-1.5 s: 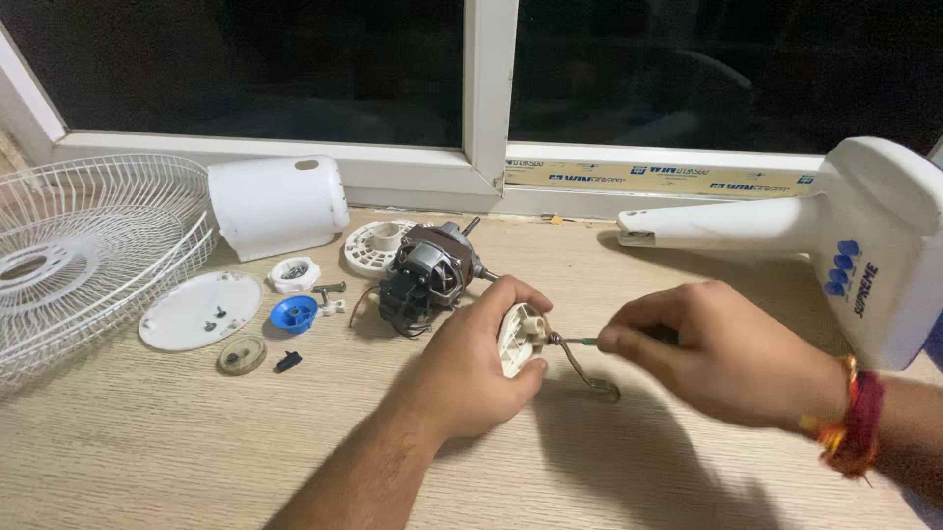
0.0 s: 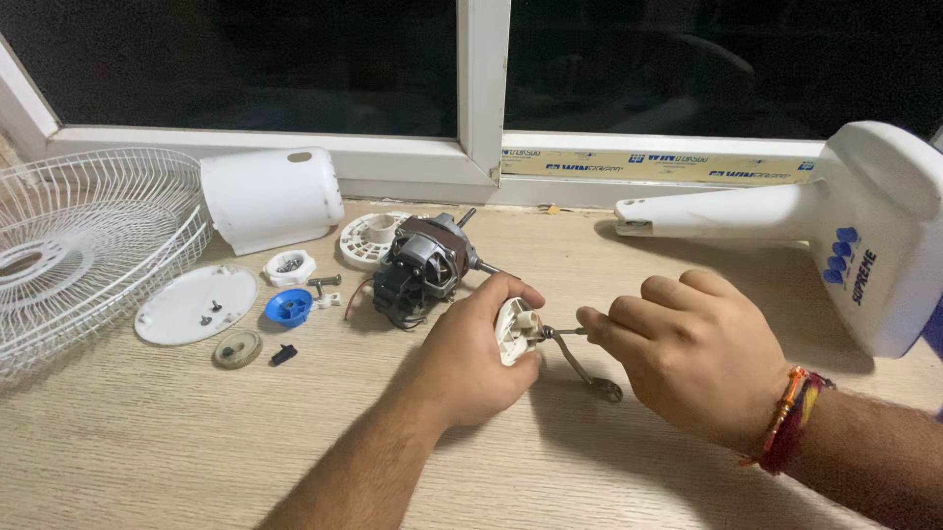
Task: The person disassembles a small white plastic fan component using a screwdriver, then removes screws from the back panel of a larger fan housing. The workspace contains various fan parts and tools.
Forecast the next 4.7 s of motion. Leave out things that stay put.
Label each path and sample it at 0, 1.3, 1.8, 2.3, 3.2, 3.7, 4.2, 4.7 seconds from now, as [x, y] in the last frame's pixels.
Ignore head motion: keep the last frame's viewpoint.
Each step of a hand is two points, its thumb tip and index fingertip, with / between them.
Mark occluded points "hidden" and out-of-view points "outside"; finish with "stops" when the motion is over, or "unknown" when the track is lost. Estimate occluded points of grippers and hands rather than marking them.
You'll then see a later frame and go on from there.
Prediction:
left hand: [537, 360]/[537, 305] [536, 350]/[534, 301] [540, 354]/[540, 307] [533, 357]/[536, 306] [534, 359]/[540, 319] [539, 365]/[543, 323] [530, 371]/[541, 317] [527, 362]/[537, 317]
right hand: [625, 342]/[580, 313] [601, 322]/[606, 351] [601, 325]/[610, 350] [609, 312]/[619, 356] [613, 334]/[597, 328] [609, 353]/[598, 336] [604, 346]/[614, 383] [625, 341]/[602, 338]

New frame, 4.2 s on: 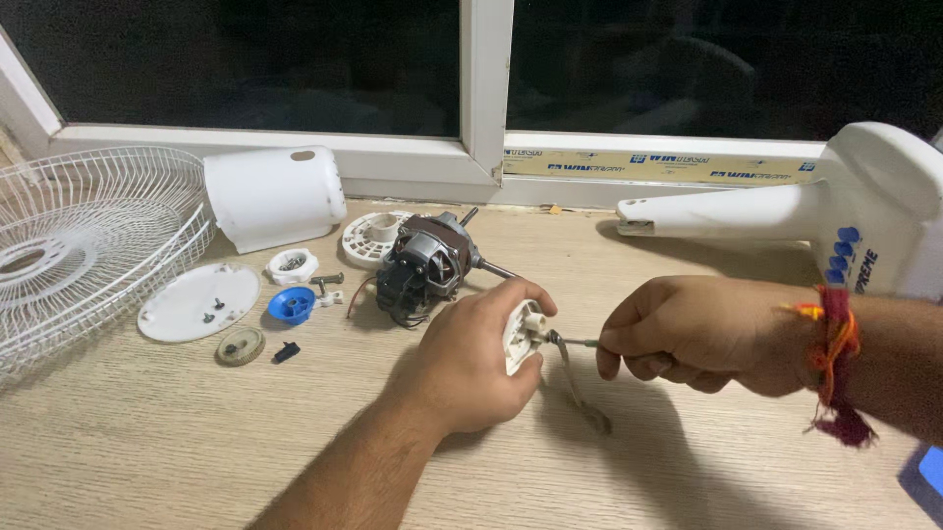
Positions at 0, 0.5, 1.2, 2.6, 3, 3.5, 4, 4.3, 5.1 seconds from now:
white plastic fan component with metal link arm: [523, 334] [516, 329] [512, 328] [524, 329] [496, 316] [506, 329] [520, 342] [525, 342] [528, 345]
green-handled screwdriver: [600, 344] [585, 327] [585, 326] [586, 303] [573, 297] [622, 290] [617, 257] stops
left hand: [531, 370]/[543, 316] [528, 361]/[539, 316] [533, 361]/[537, 314] [569, 393]/[538, 295] [546, 364]/[512, 293] [562, 368]/[515, 316] [564, 382]/[548, 324] [572, 390]/[552, 322] [567, 400]/[552, 332]
right hand: [606, 345]/[616, 382] [627, 340]/[604, 338] [614, 340]/[592, 326] [555, 320]/[551, 322] [582, 303]/[560, 292] [607, 290]/[600, 290] [629, 247]/[641, 183] [614, 257]/[627, 181] [615, 258]/[630, 183]

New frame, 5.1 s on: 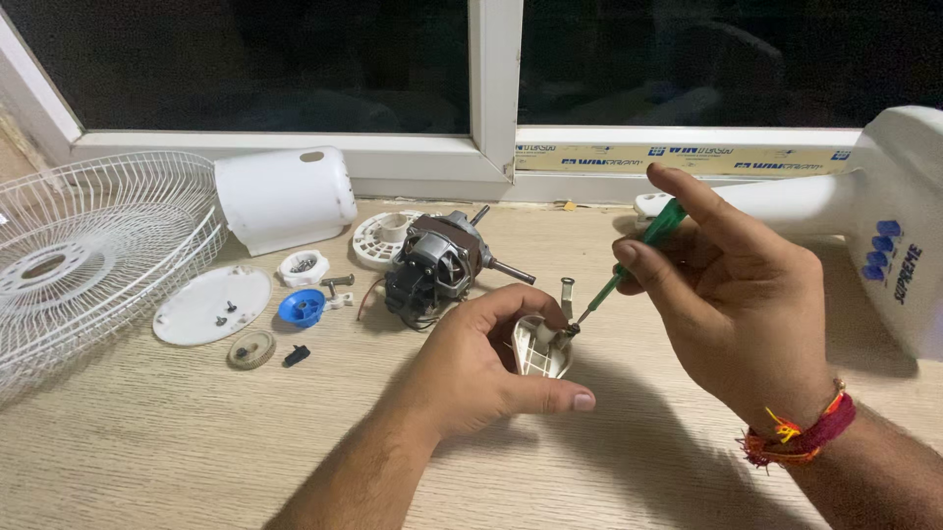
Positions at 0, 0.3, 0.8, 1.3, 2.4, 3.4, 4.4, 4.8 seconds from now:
white plastic fan component with metal link arm: [541, 347] [545, 354] [504, 313] [491, 329] [495, 331] [531, 356] [512, 343] [519, 339]
green-handled screwdriver: [634, 258] [629, 276] [626, 289] [606, 356] [605, 353] [586, 363] [574, 355] [601, 366]
left hand: [583, 405]/[566, 333] [585, 409]/[575, 326] [520, 351]/[531, 297] [499, 351]/[528, 323] [530, 350]/[538, 334] [514, 338]/[541, 345] [523, 323]/[536, 336] [522, 329]/[550, 339]
right hand: [631, 256]/[647, 176] [619, 266]/[630, 208] [627, 271]/[658, 267] [580, 377]/[573, 370] [589, 361]/[591, 353] [587, 356]/[596, 396] [588, 370]/[584, 388] [595, 350]/[579, 387]

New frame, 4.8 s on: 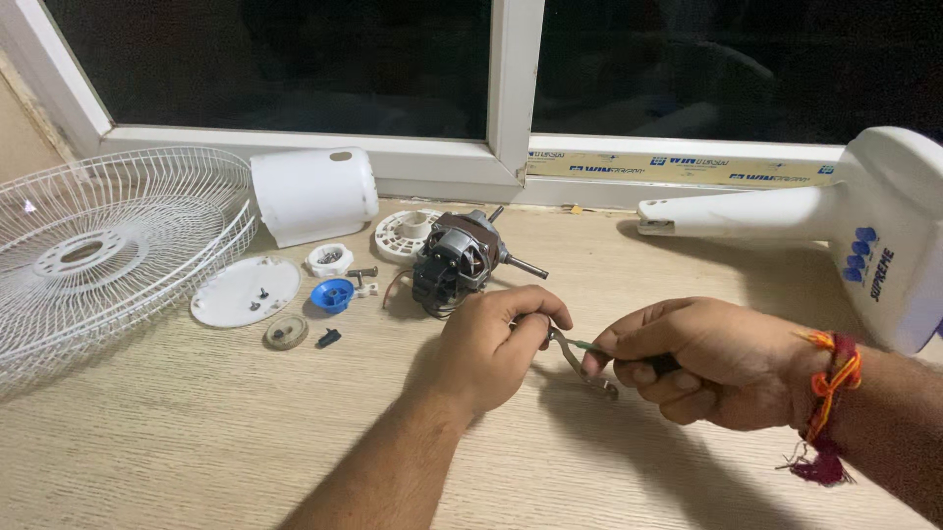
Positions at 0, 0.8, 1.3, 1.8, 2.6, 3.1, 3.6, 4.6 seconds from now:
white plastic fan component with metal link arm: [536, 328] [516, 349] [516, 350] [539, 332] [539, 341] [540, 338] [550, 348] [547, 343]
green-handled screwdriver: [611, 353] [594, 340] [591, 338] [586, 339] [584, 342] [587, 340] [594, 354] [587, 340]
left hand: [540, 318]/[564, 329] [525, 307]/[551, 324] [525, 310]/[552, 325] [538, 314]/[562, 331] [534, 323]/[558, 345] [538, 319]/[557, 339] [540, 334]/[558, 351] [544, 323]/[563, 338]
right hand: [605, 339]/[591, 372] [600, 348]/[596, 359] [604, 353]/[602, 354] [595, 344]/[594, 363] [612, 360]/[591, 348] [582, 343]/[602, 356] [588, 346]/[613, 386] [603, 350]/[614, 362]

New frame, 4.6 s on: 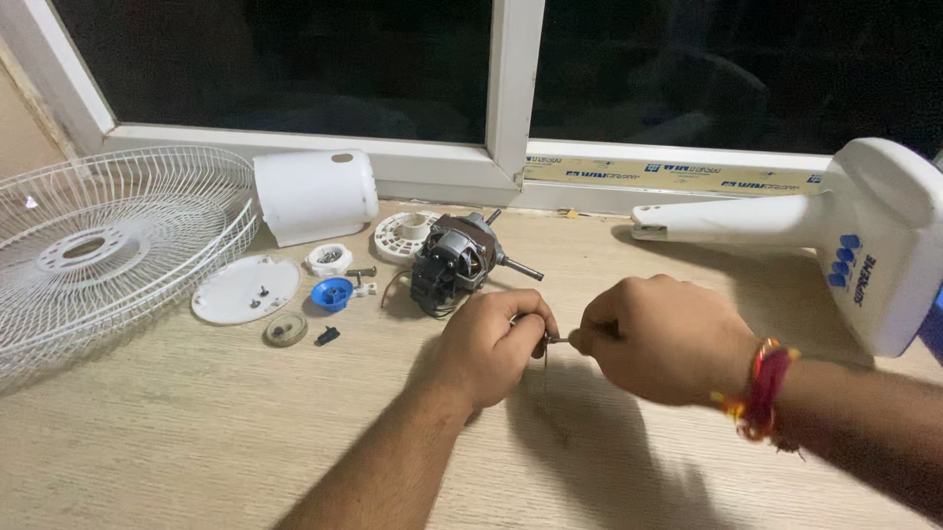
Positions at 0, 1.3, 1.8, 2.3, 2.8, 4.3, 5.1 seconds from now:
green-handled screwdriver: [578, 339] [583, 342] [560, 333] [589, 348] [559, 325] [572, 338] [570, 334]
left hand: [537, 321]/[555, 336] [528, 317]/[544, 336] [526, 315]/[542, 333] [531, 320]/[548, 339] [518, 308]/[539, 325] stops
right hand: [594, 348]/[604, 360] [591, 341]/[591, 374] [590, 348]/[573, 325] [583, 346]/[599, 384] [597, 332]/[573, 329] [582, 339]/[576, 358] [582, 342]/[573, 362]

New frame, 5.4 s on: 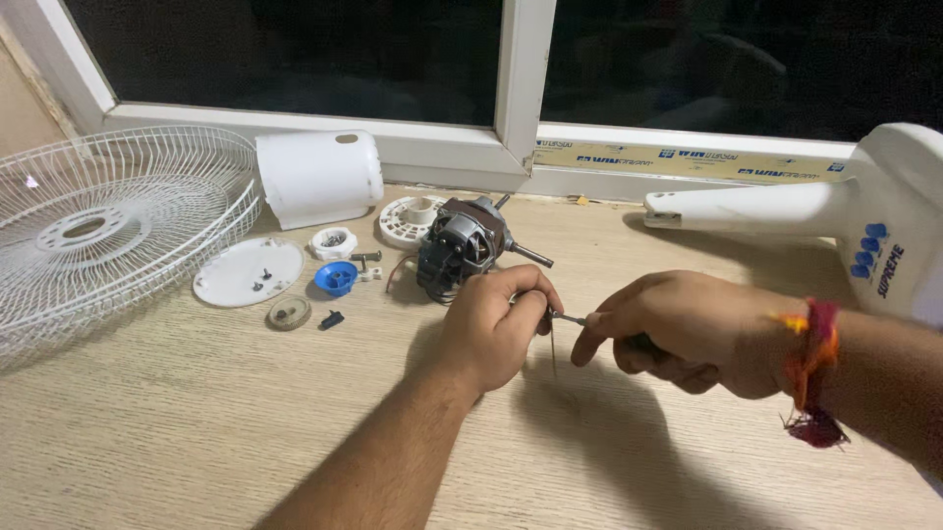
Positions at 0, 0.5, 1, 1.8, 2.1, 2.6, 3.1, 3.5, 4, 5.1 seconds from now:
green-handled screwdriver: [588, 322] [576, 318] [569, 313] [573, 312] [576, 312] [581, 320] [564, 304] [568, 304] [621, 293] [668, 298]
left hand: [537, 294]/[556, 313] [534, 297]/[554, 315] [534, 293]/[556, 309] [534, 293]/[556, 311] [536, 294]/[555, 311] [536, 296]/[556, 314] [529, 280]/[550, 295] [528, 287]/[549, 303] [528, 284]/[552, 278] [528, 278]/[536, 275]
right hand: [590, 319]/[590, 361] [569, 322]/[570, 350] [592, 327]/[593, 329] [582, 317]/[574, 311] [588, 319]/[592, 327] [594, 330]/[582, 342] [633, 321]/[609, 331] [602, 305]/[569, 304] [609, 309]/[590, 276] [555, 315]/[547, 297]

